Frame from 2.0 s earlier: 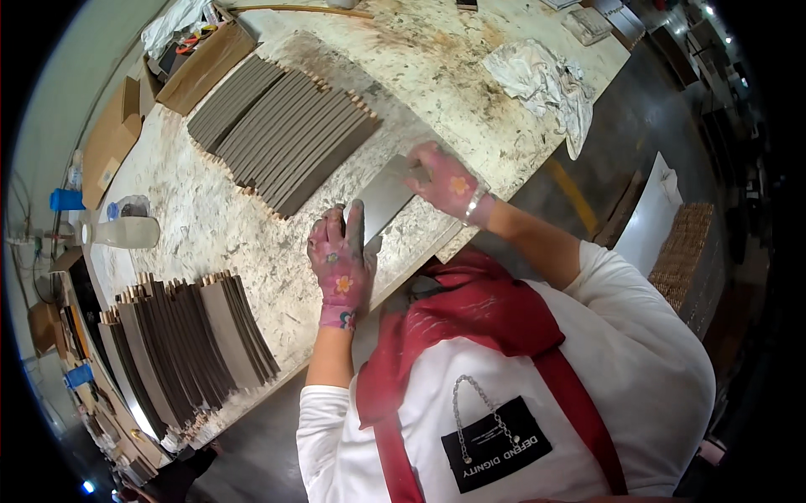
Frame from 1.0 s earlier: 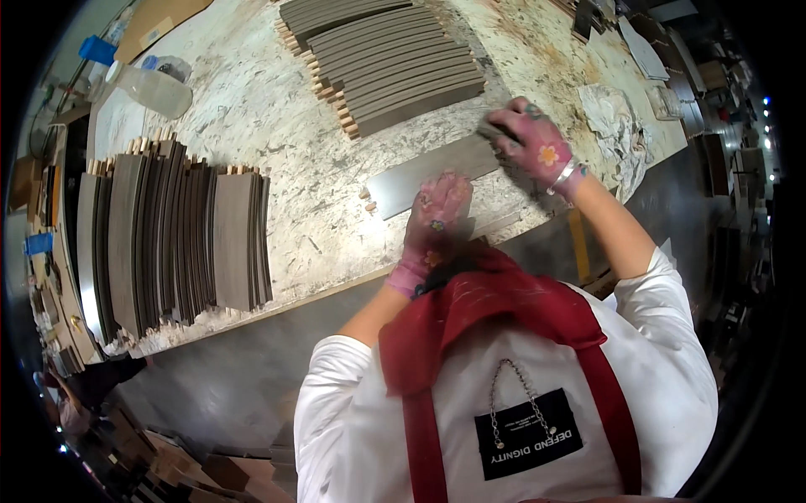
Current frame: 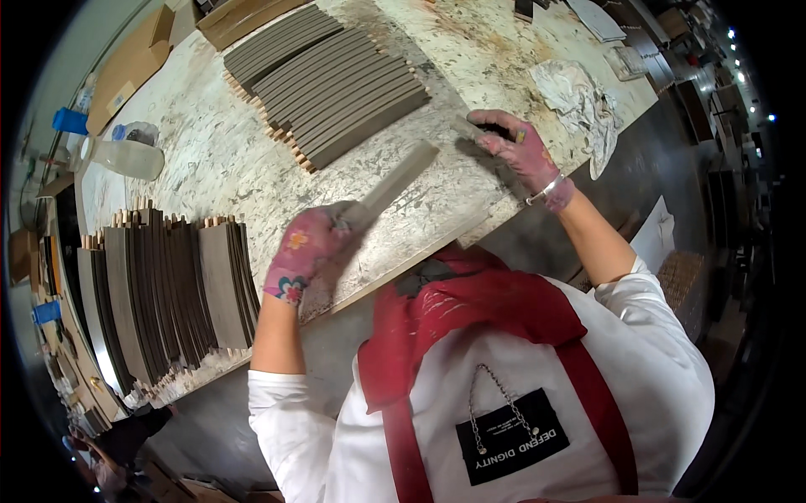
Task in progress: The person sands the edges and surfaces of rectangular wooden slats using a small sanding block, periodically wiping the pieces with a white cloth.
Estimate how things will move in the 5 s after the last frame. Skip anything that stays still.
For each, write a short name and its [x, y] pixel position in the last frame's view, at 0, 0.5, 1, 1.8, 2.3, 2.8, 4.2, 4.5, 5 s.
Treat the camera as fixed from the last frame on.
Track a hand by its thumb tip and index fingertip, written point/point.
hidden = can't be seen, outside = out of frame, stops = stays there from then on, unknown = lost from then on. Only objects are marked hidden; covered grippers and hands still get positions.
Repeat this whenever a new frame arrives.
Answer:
small gray sanding block: [469, 128] [409, 136] [335, 251] [351, 215] [349, 172] [398, 145] [447, 132] [470, 152] [437, 120]
gray wooden slat with dowels: [380, 197] [376, 173] [366, 178] [380, 194] [390, 191] [381, 214] [218, 285] stops
gray wooden slat with dowels: [371, 128] [371, 128] [371, 128] [371, 128] [371, 128] [371, 128] [371, 128] [377, 128] [396, 171]
left hand: [350, 224]/[352, 203] [363, 207]/[355, 171] [345, 195]/[351, 166] [419, 229]/[415, 204] [393, 210]/[376, 179] [344, 267]/[305, 233] [276, 255]/[248, 221] [368, 192]/[351, 150] [391, 204]/[385, 160]
right hand: [478, 140]/[471, 119] [415, 147]/[411, 126] [349, 260]/[337, 256] [373, 226]/[350, 220] [368, 189]/[347, 166] [401, 155]/[401, 135] [466, 129]/[443, 121] [491, 150]/[463, 133] [437, 130]/[434, 110]

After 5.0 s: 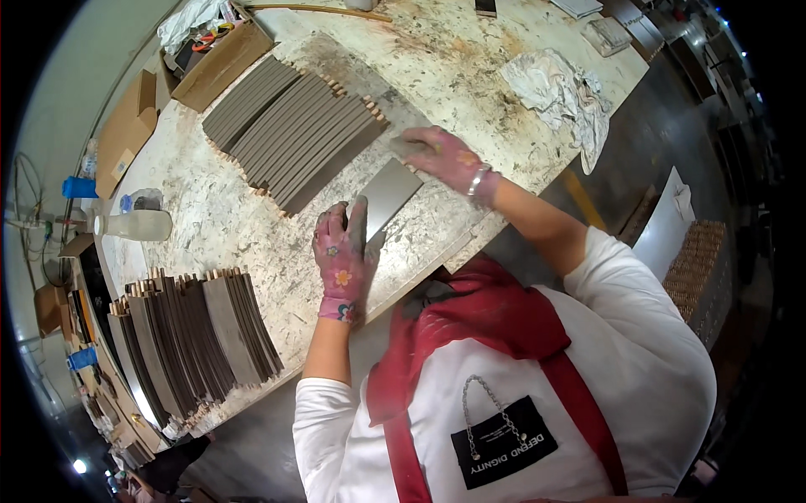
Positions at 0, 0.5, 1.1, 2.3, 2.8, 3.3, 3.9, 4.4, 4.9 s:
small gray sanding block: [407, 147] [410, 184] [314, 221] [397, 152] [422, 166] [406, 152] [401, 161] [400, 163] [395, 159]
gray wooden slat with dowels: [375, 206] [365, 215] [371, 214] [359, 205] [364, 207] [365, 207] [360, 216] stops
left hand: [377, 237]/[362, 198] [408, 242]/[398, 210] [425, 242]/[404, 217] [362, 232]/[342, 195] [361, 237]/[348, 196] [359, 240]/[349, 195] [377, 219]/[362, 174] [387, 215]/[364, 174] [389, 215]/[364, 174]
right hand: [407, 159]/[404, 136] [431, 194]/[415, 172] [333, 232]/[311, 223] [392, 156]/[399, 143] [427, 183]/[415, 162] [416, 163]/[405, 145] [415, 177]/[400, 159] [411, 178]/[401, 162] [408, 172]/[396, 159]

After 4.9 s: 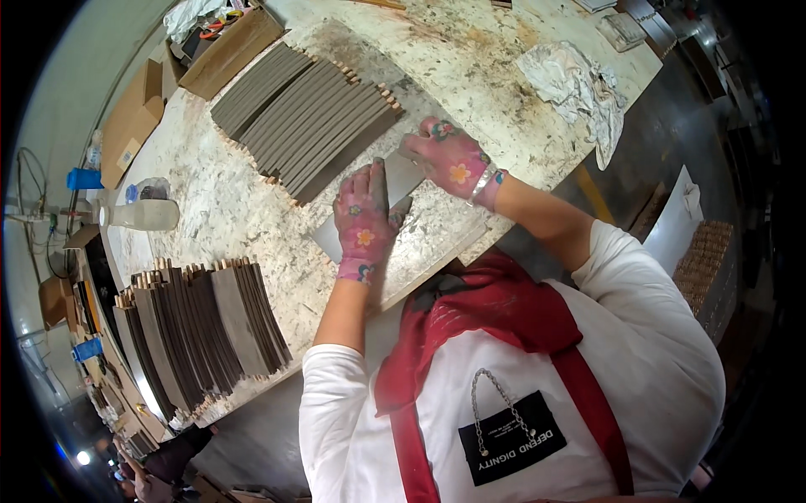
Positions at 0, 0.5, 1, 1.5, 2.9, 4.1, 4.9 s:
small gray sanding block: [409, 148] [411, 148] [418, 153] [422, 150] [356, 279] [434, 137] [407, 189]
gray wooden slat with dowels: [370, 202] [370, 201] [371, 202] [375, 195] [398, 231] [396, 224] [347, 253]
left hand: [402, 205]/[377, 163] [400, 203]/[377, 161] [400, 206]/[376, 163] [357, 204]/[355, 178] [431, 232]/[420, 194] [371, 270]/[361, 231] [350, 299]/[308, 272]
right hand: [422, 162]/[410, 148] [426, 162]/[414, 150] [431, 169]/[421, 152] [433, 162]/[420, 141] [367, 264]/[349, 260] [440, 149]/[436, 123] [416, 195]/[406, 174]

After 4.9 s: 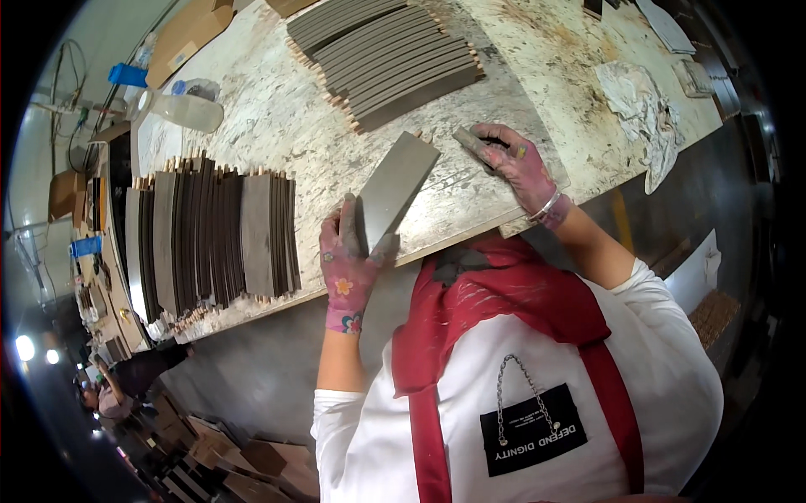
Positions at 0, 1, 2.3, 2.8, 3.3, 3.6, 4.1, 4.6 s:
gray wooden slat with dowels: [393, 192] [420, 206] [238, 381] [187, 334] [166, 305] [171, 300] [182, 263] [181, 262]
left hand: [382, 239]/[348, 200] [444, 281]/[374, 264] [281, 403]/[264, 406] [216, 368]/[202, 368] [175, 338]/[170, 336] [136, 313]/[133, 309] [189, 210]/[185, 205] [147, 252]/[150, 245]
right hand: [482, 151]/[474, 133] [426, 211]/[386, 199] [232, 396]/[230, 384] [185, 347]/[188, 340] [160, 310]/[168, 300] [167, 294]/[174, 296] [180, 269]/[186, 268] [180, 268]/[186, 265]

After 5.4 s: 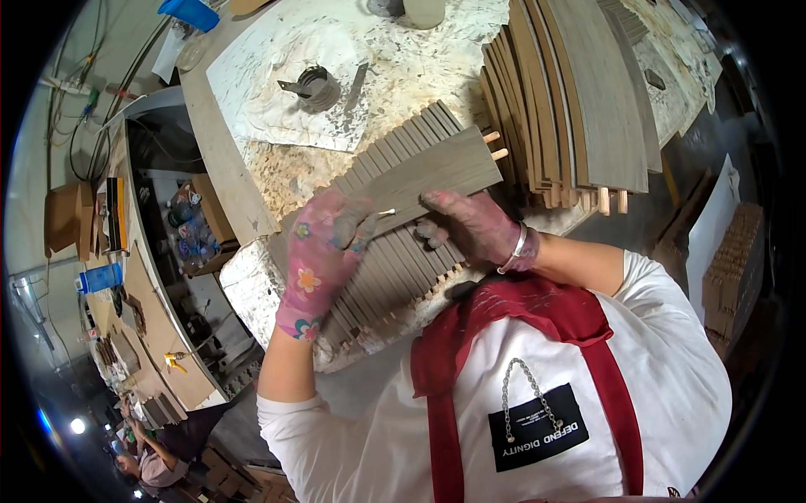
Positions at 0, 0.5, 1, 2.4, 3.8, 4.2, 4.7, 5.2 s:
gray wooden slat with dowels: [419, 185] [419, 184] [421, 186] [419, 190] [421, 188] [400, 183] [303, 170] [294, 90]
small thin applicator stick: [383, 214] [381, 211] hidden hidden [363, 202] [315, 205] [297, 214] [279, 224]
left hand: [365, 225]/[367, 211] [349, 222]/[347, 203] [304, 157]/[302, 147] [293, 79]/[294, 75] [351, 212]/[350, 205] [328, 221]/[311, 202] [330, 221]/[345, 201] [329, 188]/[320, 169]
right hand: [431, 192]/[411, 201] [426, 196]/[417, 206] [428, 195]/[417, 202] [430, 200]/[415, 207] [428, 201]/[411, 217] [410, 206]/[400, 214] [341, 250]/[339, 157] [345, 186]/[341, 111]

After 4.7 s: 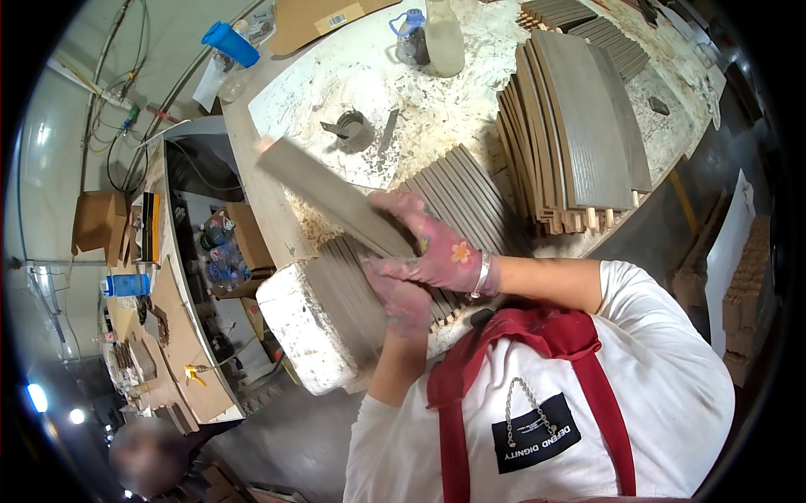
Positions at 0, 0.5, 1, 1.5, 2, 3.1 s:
gray wooden slat with dowels: [343, 201] [340, 132] [368, 166] [387, 221] [376, 244] [380, 236]
small thin applicator stick: [336, 239] [319, 246] [303, 254] [325, 234] [291, 245] [295, 257]
left hand: [364, 248]/[377, 232] [366, 217]/[357, 202] [320, 278]/[300, 254] [314, 252]/[307, 239] [293, 257]/[277, 232] [290, 277]/[281, 267]
right hand: [374, 270]/[376, 191] [381, 214]/[378, 152] [429, 220]/[403, 177] [443, 262]/[440, 192] [436, 274]/[426, 213] [441, 267]/[430, 213]

